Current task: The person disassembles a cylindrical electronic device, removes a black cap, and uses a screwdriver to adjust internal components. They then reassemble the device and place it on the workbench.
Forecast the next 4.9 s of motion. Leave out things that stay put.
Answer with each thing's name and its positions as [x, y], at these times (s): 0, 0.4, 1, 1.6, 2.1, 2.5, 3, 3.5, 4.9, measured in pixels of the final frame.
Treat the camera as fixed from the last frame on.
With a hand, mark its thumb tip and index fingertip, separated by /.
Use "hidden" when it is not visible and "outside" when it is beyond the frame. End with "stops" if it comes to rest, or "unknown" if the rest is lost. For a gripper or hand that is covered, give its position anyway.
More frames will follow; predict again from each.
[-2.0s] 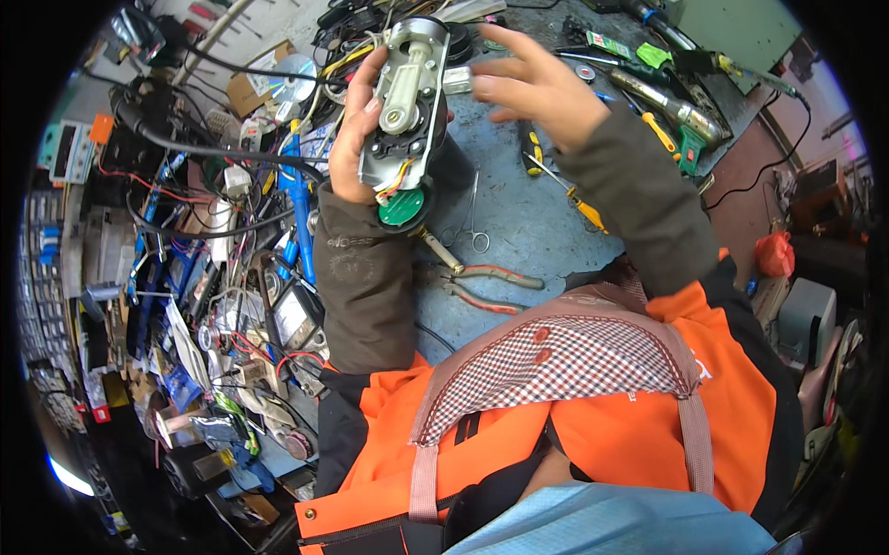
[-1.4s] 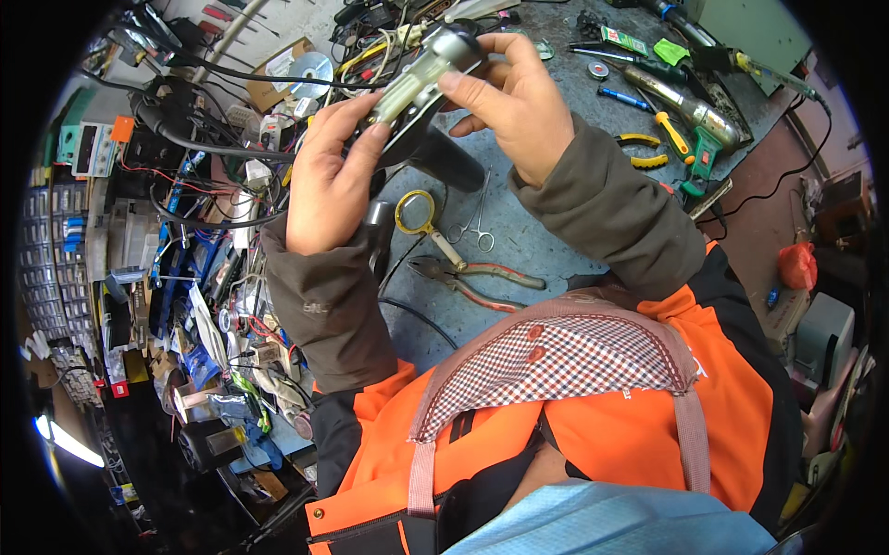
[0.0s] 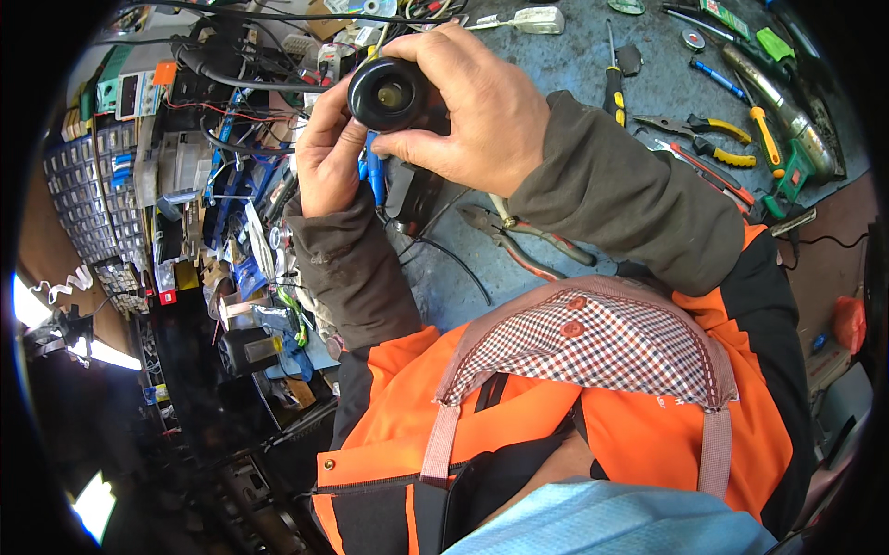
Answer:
black massage gun with exposed mechanism: [396, 103] [427, 88] [422, 85] [419, 96] [410, 104] [431, 91] [430, 93] [432, 93] [418, 98]
left hand: [365, 116]/[362, 81] [362, 113]/[365, 89] [379, 122]/[372, 90] [369, 112]/[374, 83] [371, 109]/[360, 71] [383, 131]/[379, 95] [389, 132]/[384, 90] [389, 132]/[389, 95] [377, 132]/[378, 90]
right hand: [390, 140]/[392, 51] [431, 91]/[443, 17] [416, 125]/[424, 44] [414, 130]/[416, 45] [405, 139]/[410, 57] [440, 90]/[427, 20] [444, 90]/[428, 19] [446, 94]/[429, 18] [418, 135]/[411, 51]

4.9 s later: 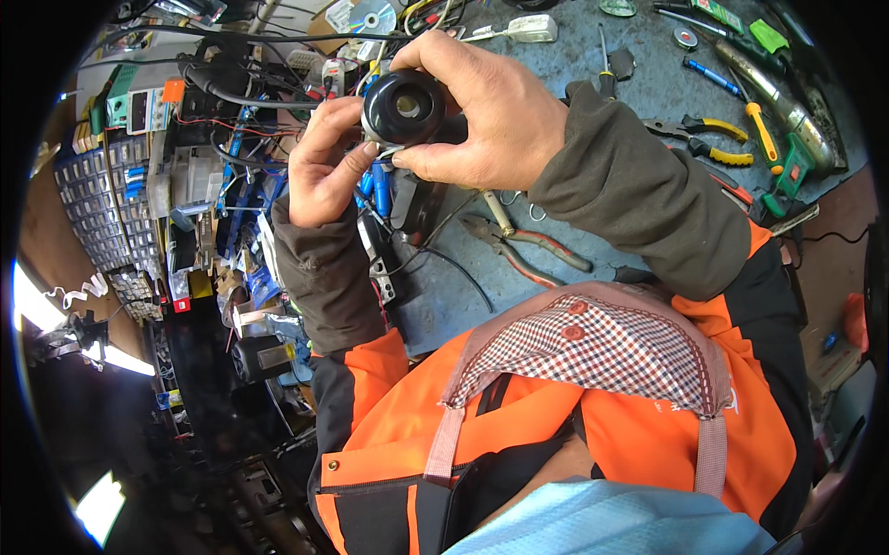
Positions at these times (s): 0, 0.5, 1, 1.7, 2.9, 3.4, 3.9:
black massage gun with exposed mechanism: [411, 114] [415, 111] [402, 110] [375, 125] [356, 142] [355, 150] [405, 142]
left hand: [376, 147]/[375, 107] [377, 141]/[375, 106] [372, 135]/[374, 102] [361, 133]/[367, 115] [337, 145]/[354, 119] [360, 142]/[349, 125] [373, 134]/[365, 117]
right hand: [410, 150]/[398, 71] [414, 148]/[401, 68] [398, 146]/[386, 70] [375, 154]/[364, 93] [376, 169]/[347, 106] [392, 164]/[353, 107] outside

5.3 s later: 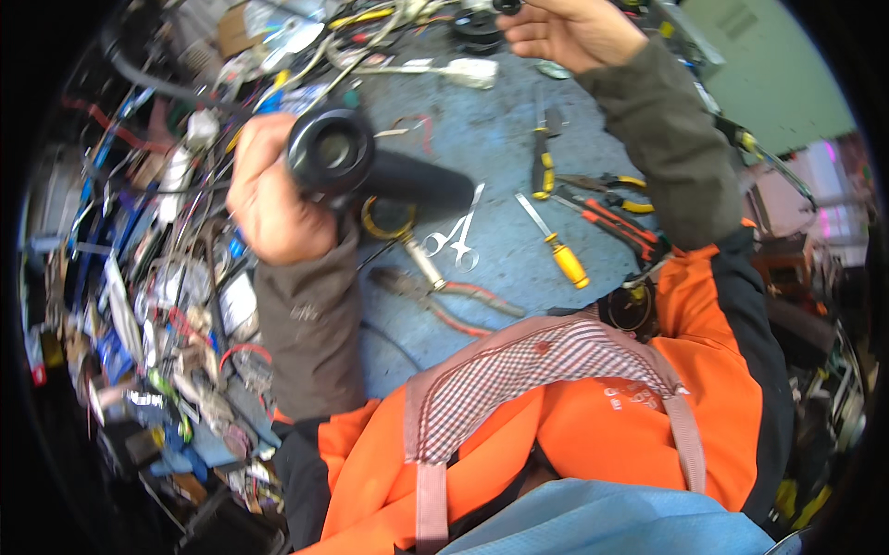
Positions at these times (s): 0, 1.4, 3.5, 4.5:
small black round insert: [508, 6] [326, 146] [293, 166] [316, 149]
left hand: [321, 146]/[319, 131] [320, 139]/[313, 116] [316, 155]/[310, 128] [287, 146]/[308, 130]
right hand: outside [328, 145]/[342, 133] [570, 58]/[563, 51] [370, 144]/[335, 128]

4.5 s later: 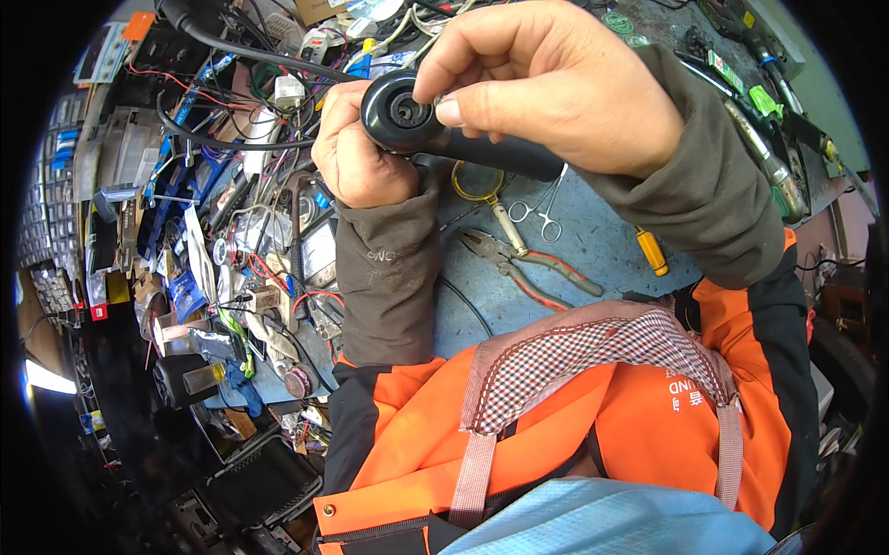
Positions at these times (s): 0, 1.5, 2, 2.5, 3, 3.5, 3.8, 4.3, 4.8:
green and yellow screwdriver: [751, 184] [751, 184] [751, 184] [751, 184] [746, 180] [765, 167] [751, 106] [681, 134] [784, 217]
small black round insert: [406, 111] [414, 107] [369, 113] [380, 114] [378, 114] [380, 121] [413, 116] stops
small metal screw: [438, 101] [414, 110] [372, 113] [384, 114] [382, 114] [381, 122] [413, 116] [415, 117] [458, 123]
left hand: [376, 107]/[397, 93] [399, 108]/[400, 92] [385, 105]/[385, 78] [393, 109]/[395, 83] [402, 107]/[397, 82] [412, 111]/[405, 91] [403, 100]/[409, 89] [418, 108]/[407, 100] [411, 111]/[412, 102]
right hand: [458, 106]/[424, 90] [544, 49]/[514, 25] [727, 178]/[726, 163] [654, 164]/[621, 136] [741, 195]/[752, 198] [766, 174]/[781, 164] [803, 149]/[816, 95] [651, 136]/[698, 52] [602, 181]/[651, 75]

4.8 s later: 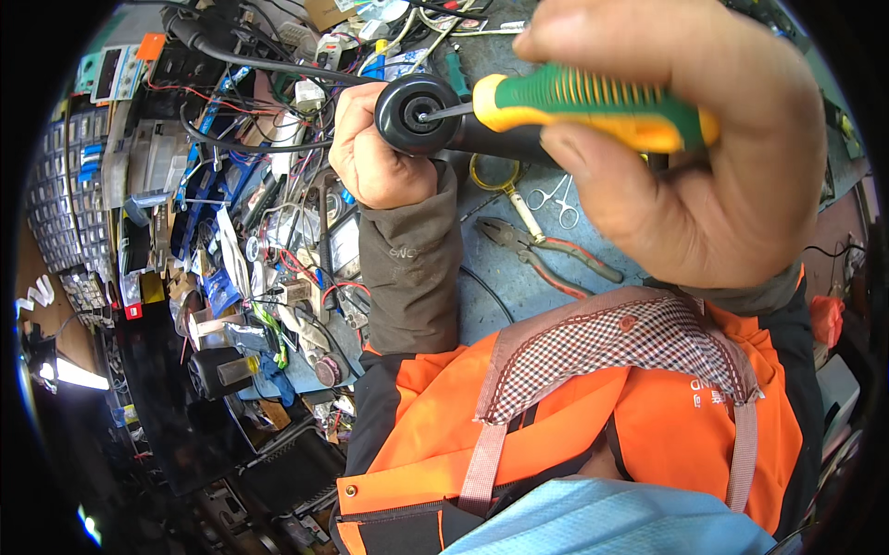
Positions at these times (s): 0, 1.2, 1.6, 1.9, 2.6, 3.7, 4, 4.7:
black massage gun with exposed mechanism: [451, 125] [436, 123] [455, 122] [445, 120] [464, 120] [592, 129] [603, 146] [608, 149]
green and yellow screwdriver: [563, 107] [541, 99] [543, 64] [534, 98] [579, 133] [733, 226] [736, 233] [717, 249]
small black round insert: [421, 114] [421, 115] [435, 109] [435, 110] [457, 107] hidden hidden hidden
left hand: [416, 107]/[417, 99] [418, 110]/[412, 103] [402, 110]/[412, 98] [393, 108]/[414, 92] [391, 111]/[420, 93] [573, 104]/[581, 95] [581, 119]/[588, 108] [585, 118]/[592, 108]
right hand: [574, 156]/[595, 42] [524, 173]/[511, 28] [500, 143]/[439, 18] [466, 165]/[426, 71] [604, 203]/[619, 89] [769, 288]/[780, 230] [770, 285]/[772, 232] [733, 306]/[761, 293]

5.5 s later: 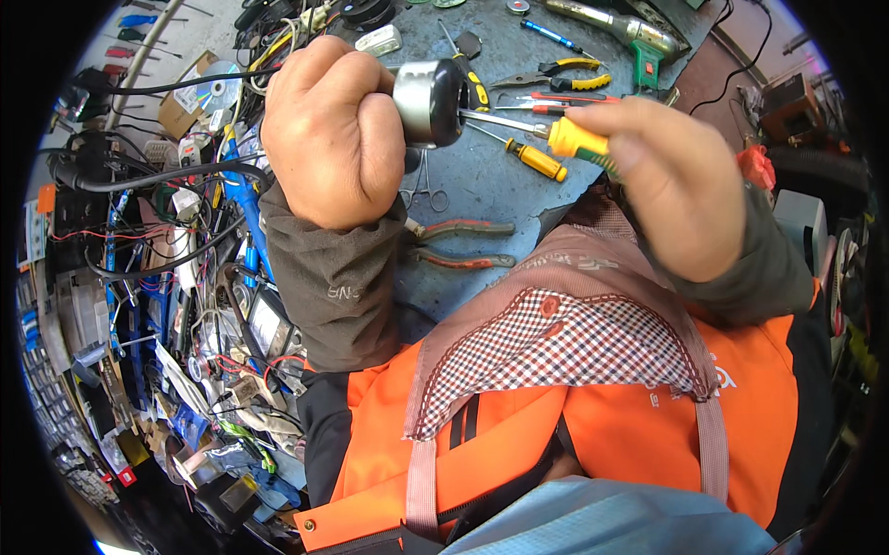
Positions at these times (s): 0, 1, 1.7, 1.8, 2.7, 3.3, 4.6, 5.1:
black massage gun with exposed mechanism: [408, 111] [413, 109] [347, 101] [330, 103] [298, 124] [323, 116] [404, 111] [402, 103]
green and yellow screwdriver: [583, 143] [576, 149] [552, 54] stops
long dark green screwdriver: hidden hidden hidden hidden [484, 48] [478, 70] [610, 135] [606, 152]
small black round insert: hidden hidden hidden [355, 87] [271, 113] [308, 98] hidden hidden
left hand: [374, 93]/[381, 89] [381, 94]/[386, 93] [307, 85]/[313, 63] [278, 94]/[293, 69] [236, 110]/[260, 91] [256, 103]/[274, 92] [372, 87]/[364, 84] [368, 85]/[362, 79]
right hand: [606, 151]/[570, 116] [599, 157]/[568, 129] outside outside [601, 68]/[540, 11] [601, 114]/[527, 68] [642, 171]/[633, 127] [650, 179]/[629, 138]

